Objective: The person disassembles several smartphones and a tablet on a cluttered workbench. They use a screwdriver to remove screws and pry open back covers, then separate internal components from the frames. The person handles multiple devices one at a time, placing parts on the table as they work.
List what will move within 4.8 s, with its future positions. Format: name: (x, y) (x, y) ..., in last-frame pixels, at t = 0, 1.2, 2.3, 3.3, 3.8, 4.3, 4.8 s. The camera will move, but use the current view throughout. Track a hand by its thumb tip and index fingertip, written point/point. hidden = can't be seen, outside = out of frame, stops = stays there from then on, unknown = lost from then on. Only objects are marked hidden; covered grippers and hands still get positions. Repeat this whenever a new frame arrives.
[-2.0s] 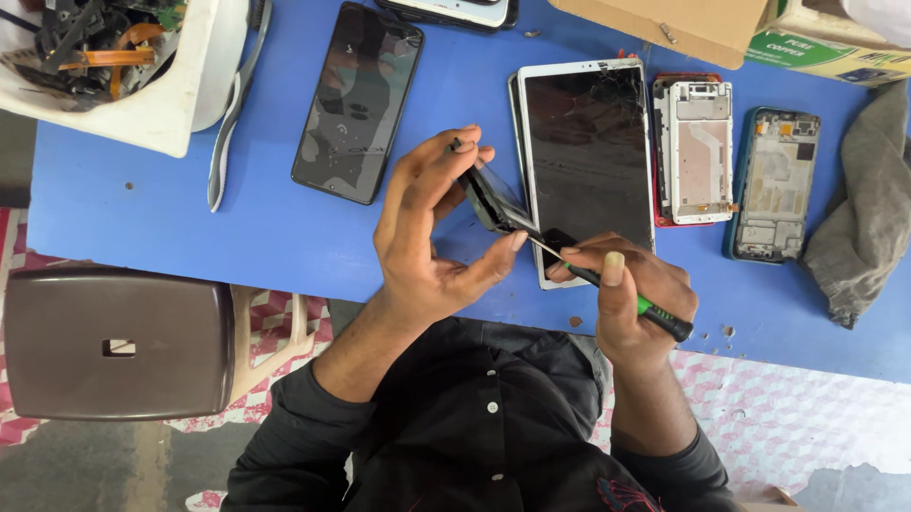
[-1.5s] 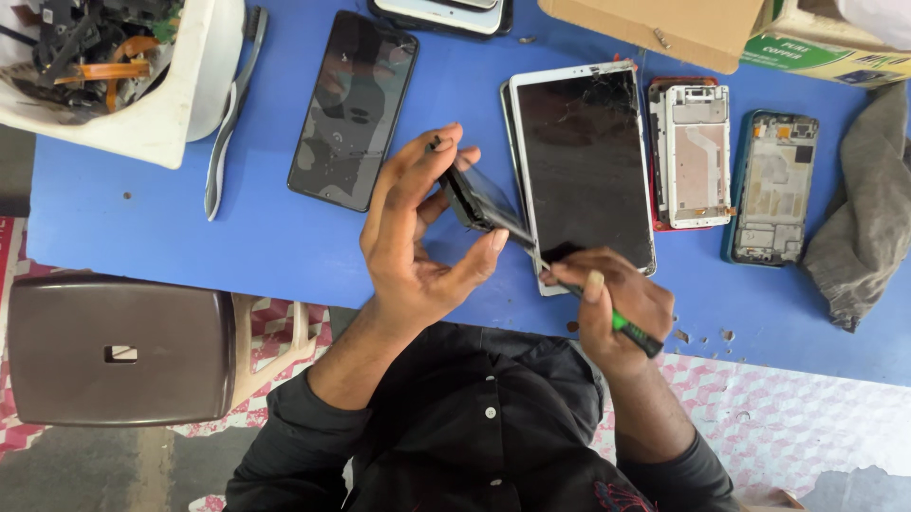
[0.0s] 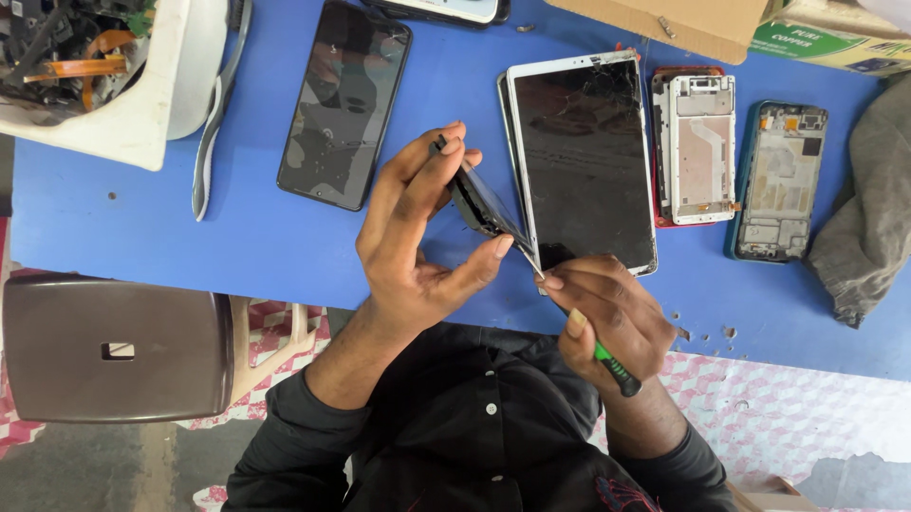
green and black screwdriver: (589, 341) (595, 321) (609, 312) (603, 335) (604, 248) (605, 240) (679, 266)
black Mi phone body: (484, 202) (493, 204) (474, 198) (459, 195) (506, 205) (547, 196) (651, 170)
black plastic inner back frame: (474, 208) (482, 210) (465, 201) (453, 199) (500, 204) (532, 196) (651, 170)
left hand: (511, 235)/(456, 141) (510, 235)/(455, 141) (487, 212)/(428, 132) (447, 191)/(394, 122) (502, 208)/(449, 116) (549, 209)/(493, 102) (631, 306)/(568, 153)
right hand: (571, 303)/(559, 279) (578, 277)/(557, 266) (581, 263)/(561, 264) (575, 313)/(568, 292) (550, 288)/(567, 198) (563, 258)/(572, 216) (664, 255)/(641, 204)

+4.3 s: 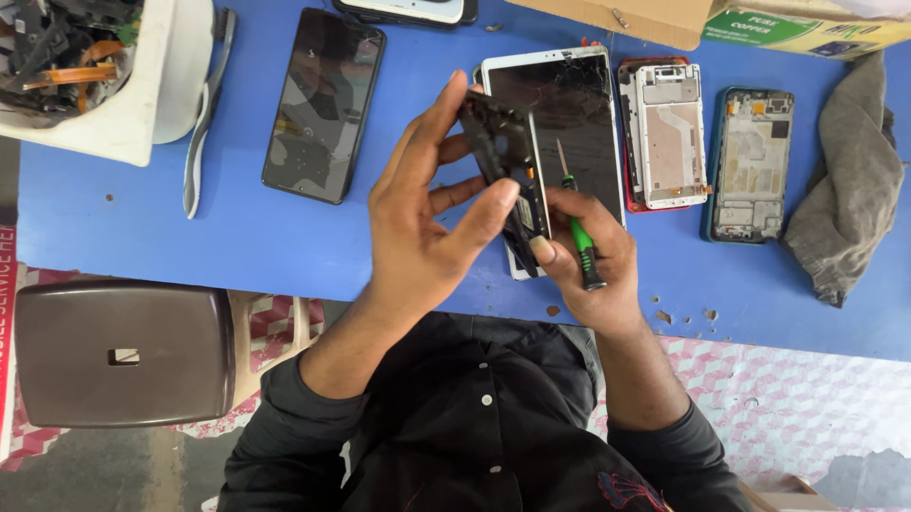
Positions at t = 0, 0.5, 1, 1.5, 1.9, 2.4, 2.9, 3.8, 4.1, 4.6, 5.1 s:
green and black screwdriver: (578, 225) (643, 242) (639, 242) (632, 240) (659, 257) (625, 288) (602, 245) (605, 308) (601, 334) (564, 365) (582, 281)
black Mi phone body: (515, 182) (609, 151) (620, 157) (625, 160) (582, 195) (553, 228) (528, 275) (481, 261) (486, 260) (474, 271) (442, 246)
black plastic inner back frame: (501, 182) (611, 152) (620, 158) (626, 160) (584, 194) (550, 227) (520, 275) (462, 256) (468, 254) (457, 267) (419, 244)
left hand: (510, 189)/(454, 91) (599, 283)/(526, 136) (586, 272)/(543, 158) (567, 268)/(555, 181) (510, 262)/(521, 189) (529, 284)/(514, 185) (494, 293)/(514, 211) (476, 279)/(480, 245) (473, 274)/(457, 186) (472, 235)/(464, 166) (462, 219)/(424, 166)
right hand: (538, 244)/(546, 203) (627, 232)/(606, 185) (629, 243)/(610, 192) (596, 246)/(614, 192) (651, 231)/(615, 180) (600, 292)/(614, 207) (516, 334)/(554, 229) (496, 306)/(521, 297) (483, 314)/(519, 308) (478, 314)/(496, 331) (489, 342)/(513, 276)

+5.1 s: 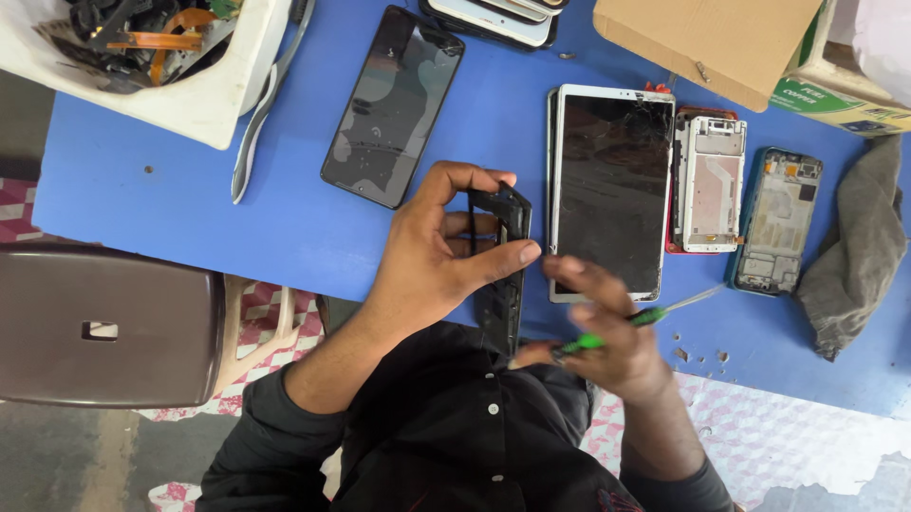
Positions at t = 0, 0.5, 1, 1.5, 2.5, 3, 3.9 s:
green and black screwdriver: (633, 321) (625, 266) (603, 258) (579, 254) (643, 303) (910, 371) (644, 304)
black Mi phone body: (504, 270) (518, 234) (534, 223) (516, 215) (507, 220) stops
black plastic inner back frame: (495, 270) (512, 233) (523, 221) (481, 261) (525, 255) (782, 294) (792, 242)
left hand: (529, 247)/(494, 188) (572, 207)/(523, 149) (570, 195)/(523, 152) (518, 224)/(479, 177) (465, 253)/(505, 200) (424, 193)/(413, 179) (502, 265)/(481, 176)
right hand: (525, 366)/(571, 309) (544, 291)/(580, 240) (544, 257)/(564, 232) (529, 256)/(545, 223) (580, 298)/(603, 278) (860, 329)/(872, 329) (563, 336)/(591, 289)

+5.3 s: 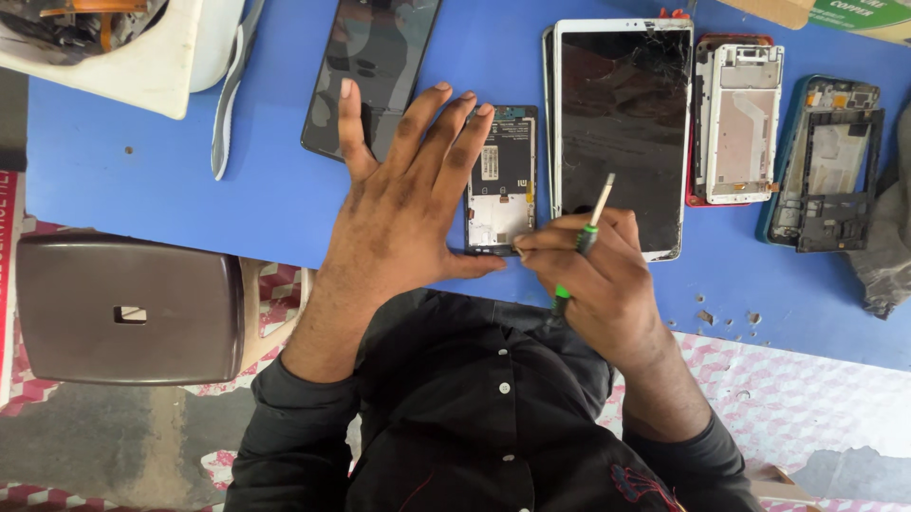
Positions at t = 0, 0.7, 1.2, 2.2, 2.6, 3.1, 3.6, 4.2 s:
green and black screwdriver: (584, 245) (588, 302) (630, 293) (591, 233) (623, 253) (639, 236) (637, 228) (618, 230)
black phone screen with silver back: (370, 68) (370, 68) (370, 68) (370, 68) (370, 68) (378, 46) (348, 40) (378, 35)
grey and black metal-backed phone panel: hidden hidden hidden hidden hidden hidden (357, 46) (416, 56)
left hand: (500, 271)/(483, 110) (499, 268)/(478, 108) (495, 276)/(474, 107) (491, 275)/(480, 114) (500, 269)/(455, 110) (388, 143)/(321, 81) (307, 116)/(294, 96) (364, 133)/(326, 92)
right hand: (536, 266)/(531, 261) (523, 295)/(533, 303) (548, 273)/(567, 274) (525, 242)/(533, 231) (559, 221)/(571, 228) (574, 214)/(588, 212) (571, 214)/(584, 209) (555, 219)/(567, 209)

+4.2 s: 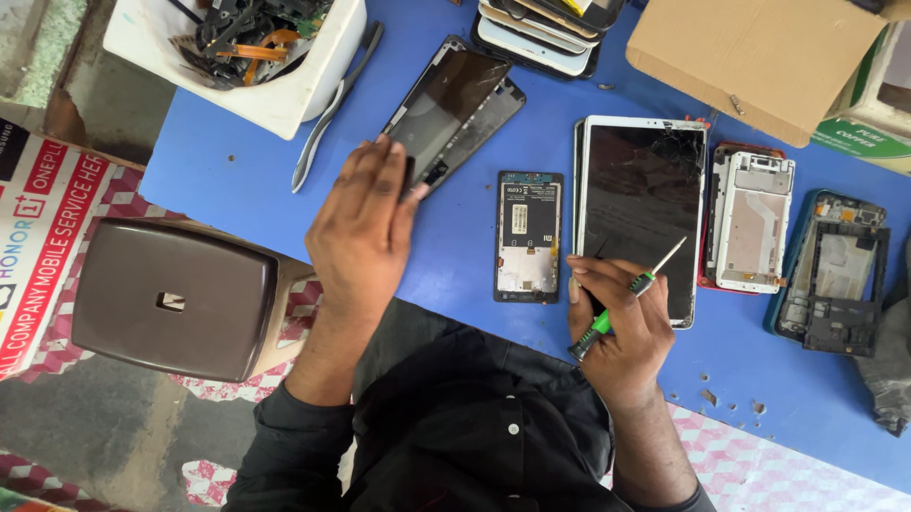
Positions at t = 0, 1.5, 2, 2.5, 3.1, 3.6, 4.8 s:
green and black screwdriver: (626, 299) (737, 313) (749, 323) (731, 317) (729, 297) (724, 267) (728, 293)
black phone screen with silver back: (444, 108) (714, 234) (726, 245) (702, 241) (690, 226) (657, 221) (639, 224)
grey and black metal-backed phone panel: (471, 128) (450, 141) (450, 141) (450, 141) (455, 121) (414, 121) (406, 133)
right hand: (571, 280)/(582, 272) (730, 274)/(780, 248) (741, 284)/(797, 260) (725, 277)/(783, 248) (719, 258)/(766, 231) (694, 235)/(733, 207) (699, 263)/(703, 261)

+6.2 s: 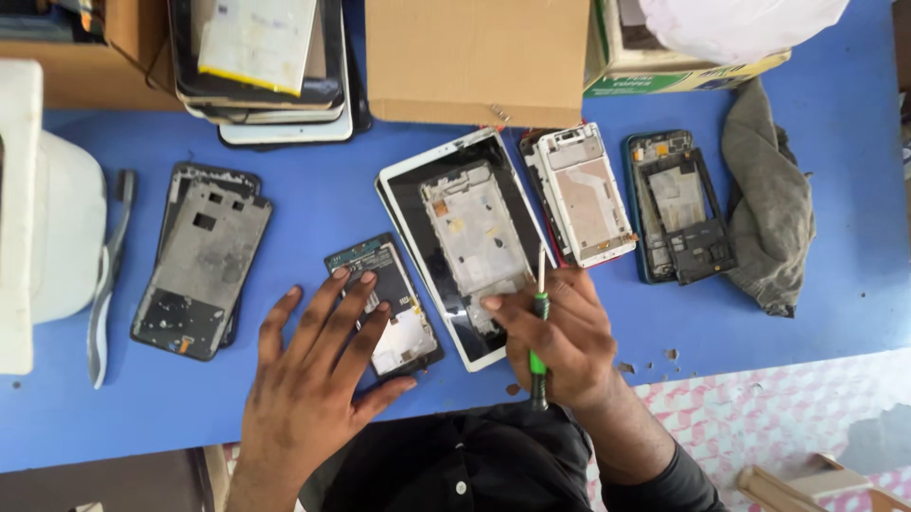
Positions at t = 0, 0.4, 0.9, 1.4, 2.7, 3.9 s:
green and black screwdriver: (539, 327) (513, 319) (488, 326) (497, 319) (457, 326) (518, 322)
black Mi phone body: (384, 307) (373, 302) (368, 302) (362, 295) (361, 294) (353, 296)
black phone screen with silver back: (477, 245) (478, 229) (476, 227) (484, 225) (439, 226) (492, 217)
left hand: (415, 390)/(378, 315) (402, 370)/(364, 318) (410, 387)/(367, 311) (394, 369)/(362, 307) (396, 365)/(365, 300) (388, 365)/(356, 302)
right hand: (518, 307)/(498, 301) (477, 331)/(472, 297) (439, 378)/(440, 301) (462, 351)/(459, 301) (436, 337)/(434, 320) (478, 330)/(493, 307)

